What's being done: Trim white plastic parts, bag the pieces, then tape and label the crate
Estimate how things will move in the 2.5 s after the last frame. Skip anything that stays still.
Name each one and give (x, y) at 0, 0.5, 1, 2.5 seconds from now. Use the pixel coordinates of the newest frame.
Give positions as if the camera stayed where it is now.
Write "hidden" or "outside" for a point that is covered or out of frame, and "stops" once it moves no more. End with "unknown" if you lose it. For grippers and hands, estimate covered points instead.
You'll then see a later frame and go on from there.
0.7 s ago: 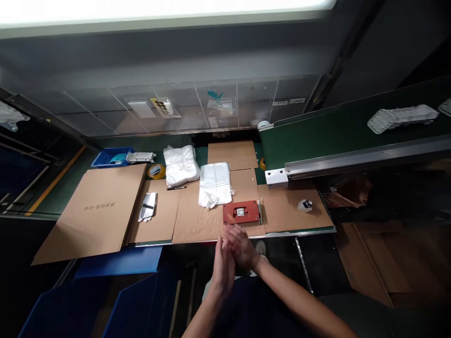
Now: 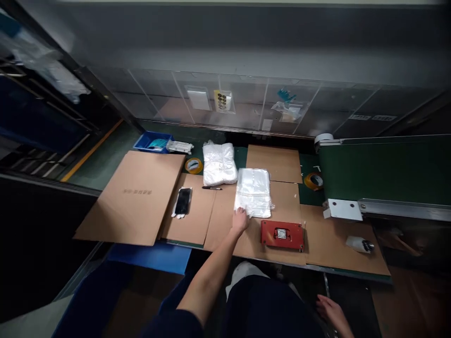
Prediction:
white molded plastic part: outside outside outside (347, 159)

